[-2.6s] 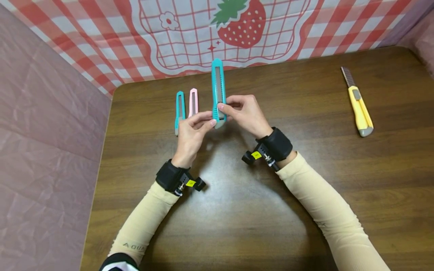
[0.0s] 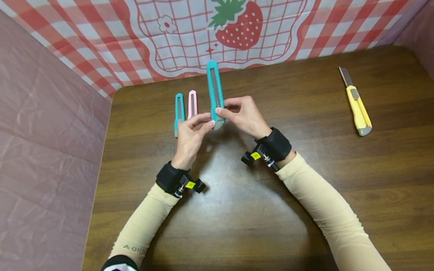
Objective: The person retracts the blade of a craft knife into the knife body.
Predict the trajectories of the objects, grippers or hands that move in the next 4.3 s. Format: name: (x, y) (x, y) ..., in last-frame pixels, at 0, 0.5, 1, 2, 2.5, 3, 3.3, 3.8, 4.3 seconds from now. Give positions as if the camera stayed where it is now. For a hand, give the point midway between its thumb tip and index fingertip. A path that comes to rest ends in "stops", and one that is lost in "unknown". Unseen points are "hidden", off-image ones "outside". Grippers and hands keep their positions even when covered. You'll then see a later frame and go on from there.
teal craft knife: (216, 94) (217, 96) (217, 97) (202, 109) stops
left hand: (218, 118) (218, 119) (218, 119) (199, 109) (198, 108) (198, 109) (198, 109) (199, 110) (204, 112)
right hand: (221, 110) (221, 108) (222, 109) (211, 117) (210, 116) (209, 116) (210, 116) (214, 116) (269, 90)

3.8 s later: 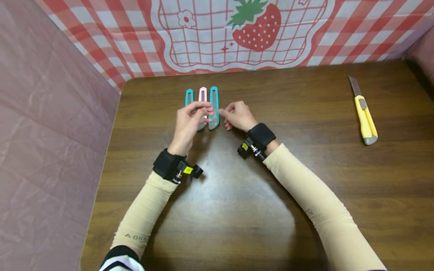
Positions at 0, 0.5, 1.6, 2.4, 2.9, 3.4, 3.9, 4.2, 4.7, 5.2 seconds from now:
yellow craft knife: (365, 117) (365, 117) (365, 117) (357, 113) (340, 86) (288, 94) (268, 107) (262, 111) (260, 121) (263, 122)
left hand: (213, 107) (217, 110) (223, 112) (225, 115) (230, 119) (241, 126) (251, 135) (253, 139) (256, 148) (257, 149)
right hand: (225, 114) (283, 93) (376, 119) (359, 117) (338, 100) (283, 108) (265, 118) (262, 122) (262, 117) (269, 111)

